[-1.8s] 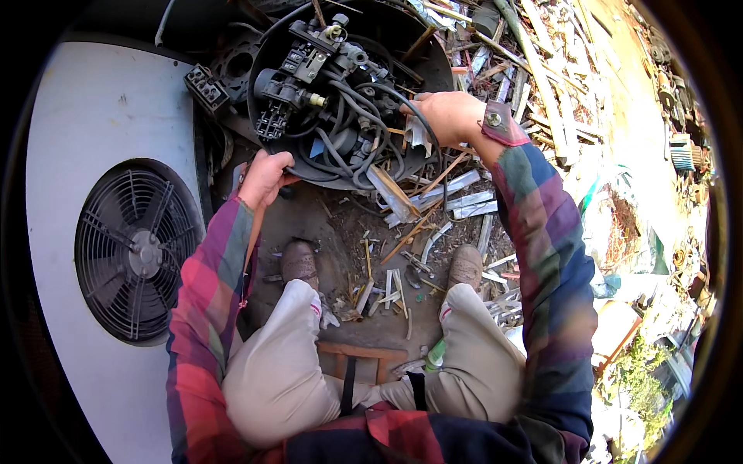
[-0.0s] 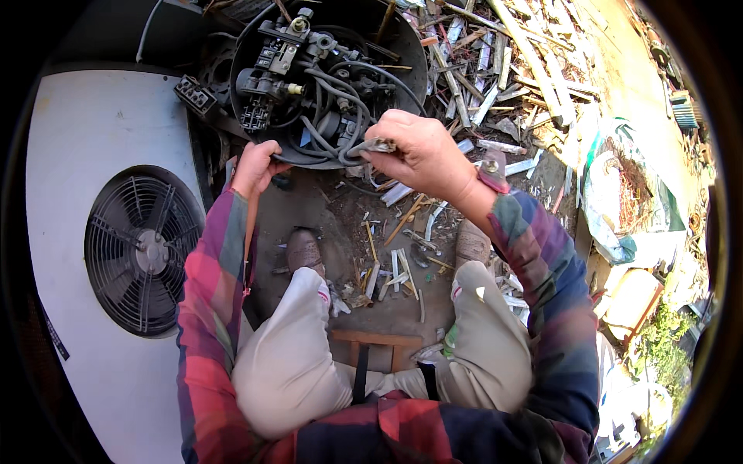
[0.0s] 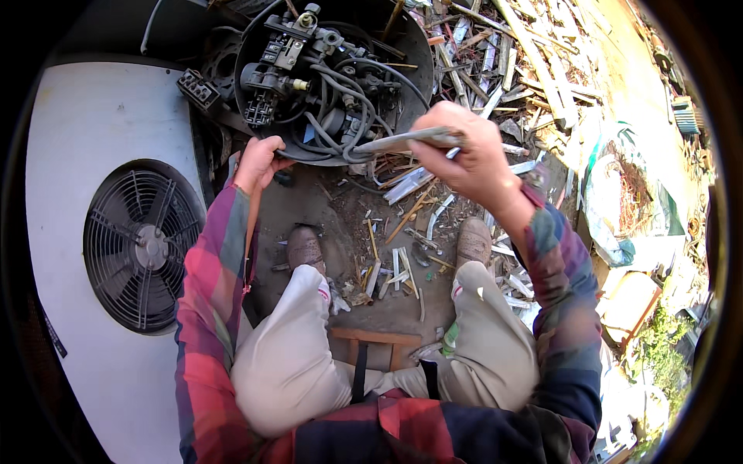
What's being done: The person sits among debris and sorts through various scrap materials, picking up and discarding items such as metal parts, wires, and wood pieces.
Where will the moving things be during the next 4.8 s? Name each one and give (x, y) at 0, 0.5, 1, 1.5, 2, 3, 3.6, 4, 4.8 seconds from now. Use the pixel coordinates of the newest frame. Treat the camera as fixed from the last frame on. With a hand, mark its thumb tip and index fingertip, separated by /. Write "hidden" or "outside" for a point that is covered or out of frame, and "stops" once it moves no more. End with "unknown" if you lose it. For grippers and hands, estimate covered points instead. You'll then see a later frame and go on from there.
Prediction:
short grey wood slat: (412, 140) (390, 297) stops
orange-brown wood stick: (395, 16) (395, 16) (395, 16) (395, 16) (417, 32) (530, 230) (517, 271) stops
right hand: (404, 145)/(405, 136) (428, 260)/(409, 234) (410, 158)/(412, 155) (486, 166)/(482, 148) (384, 47)/(383, 39) (542, 251)/(542, 239) (421, 131)/(431, 118) (417, 91)/(414, 104) (416, 117)/(417, 121)

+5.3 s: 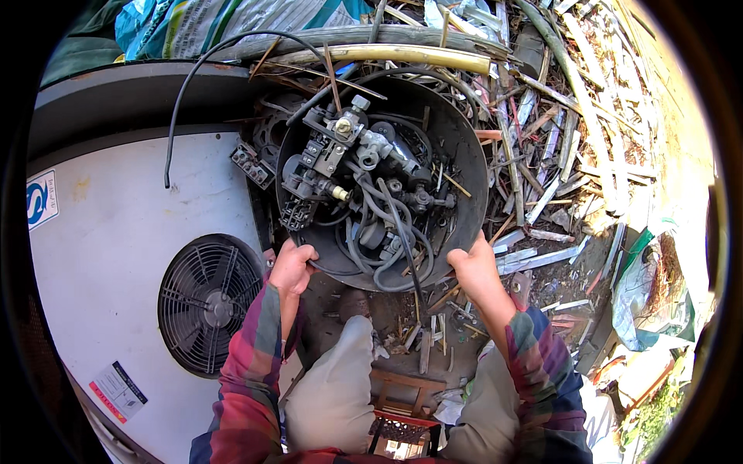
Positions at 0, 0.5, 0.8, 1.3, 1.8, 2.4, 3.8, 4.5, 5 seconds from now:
round metal pot of valves and hoses: (381, 183) (399, 306) (458, 388) hidden hidden hidden hidden hidden hidden
left hand: (312, 255)/(318, 237) (347, 363)/(351, 349) (380, 421)/(385, 415) outside unknown
right hand: (451, 248)/(459, 223) (465, 358)/(476, 331) (494, 442)/(504, 417) unknown

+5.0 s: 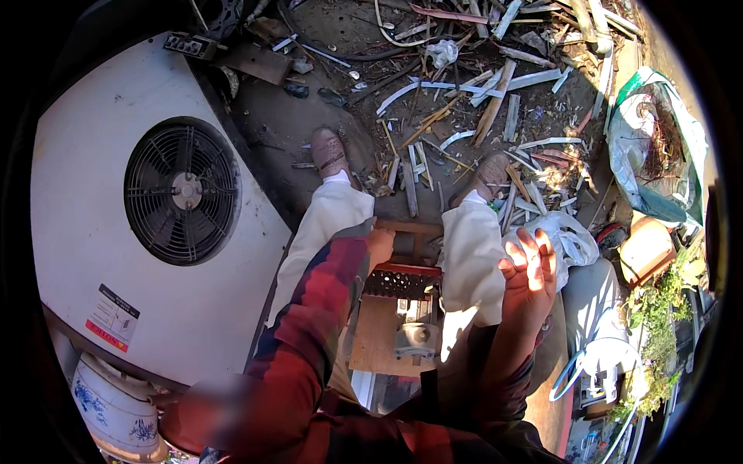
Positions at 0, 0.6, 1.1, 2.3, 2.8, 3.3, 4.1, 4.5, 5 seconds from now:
small wooden folding stool: (406, 246) (409, 239) (409, 223) stops
thin copper wire scraps: hidden hidden hidden hidden (377, 36) (408, 47) (476, 29) (432, 67) (374, 37)
left hand: (390, 248)/(390, 233) (394, 273)/(395, 263) (423, 161)/(440, 144) (297, 298)/(300, 295) (331, 289)/(331, 268) (316, 292)/(316, 274) (325, 285)/(325, 266) (330, 292)/(328, 268) (331, 293)/(327, 270)
right hand: (539, 257)/(538, 232) (562, 255)/(562, 226) (559, 329)/(624, 272) (504, 67)/(502, 44) (388, 44)/(381, 40) (401, 31)/(404, 25) (471, 14)/(471, 7) (440, 73)/(438, 65) (378, 42)/(383, 37)

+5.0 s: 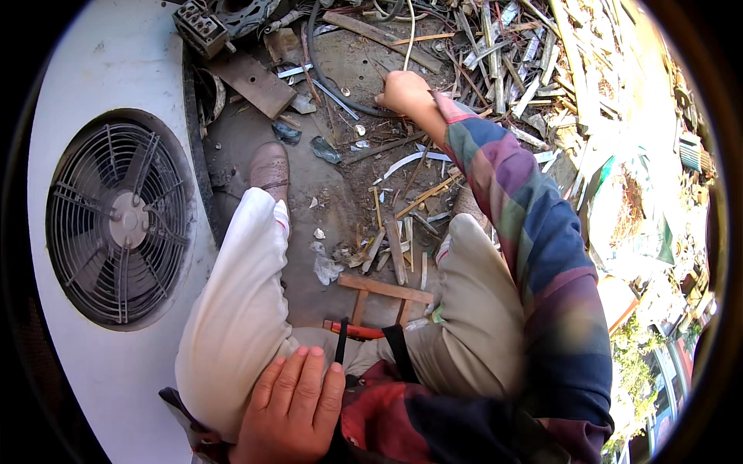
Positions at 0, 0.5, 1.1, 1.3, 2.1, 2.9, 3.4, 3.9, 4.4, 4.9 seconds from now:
thin copper wire scraps: (382, 93) (353, 74) (325, 101) (331, 97) (616, 204) hidden hidden hidden hidden hidden
white cable piece: (411, 35) (411, 35) (411, 35) (411, 35) (411, 35) (411, 35) (411, 35) (411, 35) (411, 35) (416, 55)
left hand: (332, 400)/(331, 371) (311, 401)/(309, 377) (303, 404)/(305, 377) (305, 404)/(306, 379) (332, 389)/(339, 357) (347, 385)/(354, 355) (349, 390)/(348, 363) (346, 390)/(344, 362) (355, 389)/(354, 362) (348, 386)/(347, 361)
right hand: (386, 98)/(391, 95) (365, 98)/(368, 96) (333, 125)/(335, 112) (338, 123)/(339, 115) (614, 204)/(615, 201) (454, 144)/(451, 136) (415, 142)/(409, 137) (424, 153)/(424, 148) (413, 129)/(407, 122) (407, 138)/(409, 125)

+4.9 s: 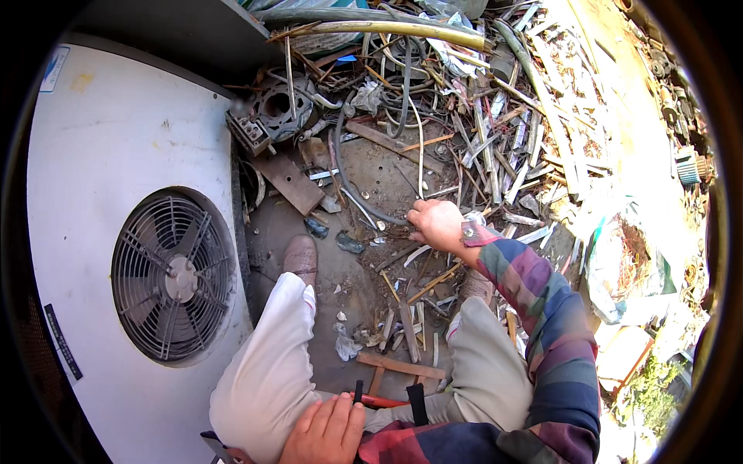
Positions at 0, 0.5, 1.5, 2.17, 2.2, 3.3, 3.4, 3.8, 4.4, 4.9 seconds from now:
thick dark grey hose: (366, 206) (378, 235) (424, 296) (344, 403) (340, 417) (318, 404) (283, 405) (283, 281) hidden hidden
white cable piece: (420, 162) (449, 204) (443, 231) stops
left hand: (358, 430)/(359, 407) (359, 429)/(361, 405) (404, 296)/(399, 276) (425, 433)/(398, 425) (422, 438)/(396, 433) outside outside (107, 365)/(171, 391) (331, 207)/(230, 106) (330, 175)/(208, 67)
right hand: (416, 233)/(417, 222) (430, 292)/(429, 284) (462, 322)/(461, 311) (471, 403)/(466, 392) (466, 410)/(462, 398) (388, 344)/(383, 324) (389, 346)/(391, 329) (500, 419)/(531, 380) (606, 414)/(593, 387) outside/(544, 449)

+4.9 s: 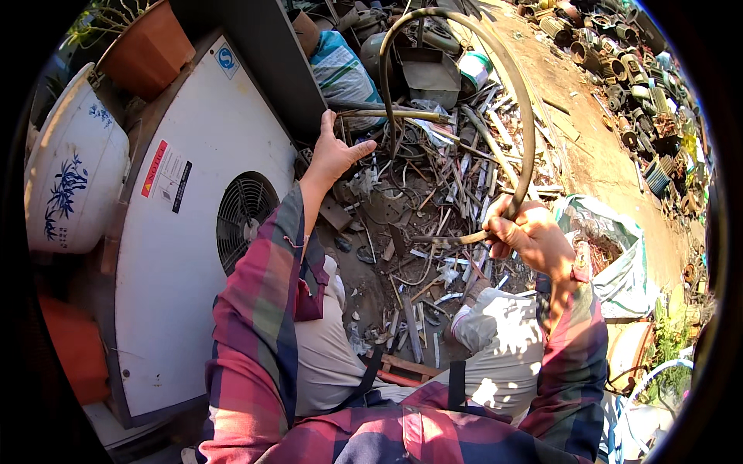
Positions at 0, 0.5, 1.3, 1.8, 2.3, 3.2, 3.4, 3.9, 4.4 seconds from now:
thick dark grey hose: (488, 37) (490, 35) (545, 81) outside hidden hidden hidden hidden hidden
long grey cable: hidden hidden hidden hidden (413, 135) (387, 192) (380, 208) (503, 247) (461, 239)
crumpled clear plastic scrap: hidden hidden hidden hidden hidden hidden hidden (461, 248) (449, 221)
left hand: (373, 144)/(328, 110) (431, 197)/(413, 178) (462, 84)/(453, 77) outside (368, 35)/(354, 39) (377, 228)/(376, 219) (390, 257)/(391, 246) (457, 244)/(460, 238) (382, 217)/(383, 214)
right hand: (491, 216)/(490, 228) (505, 165)/(503, 178) (521, 129)/(509, 126) (500, 145)/(494, 146) (486, 171)/(480, 172) (449, 241)/(444, 241) (452, 242)/(447, 241) (438, 270)/(425, 247) (462, 230)/(461, 231)

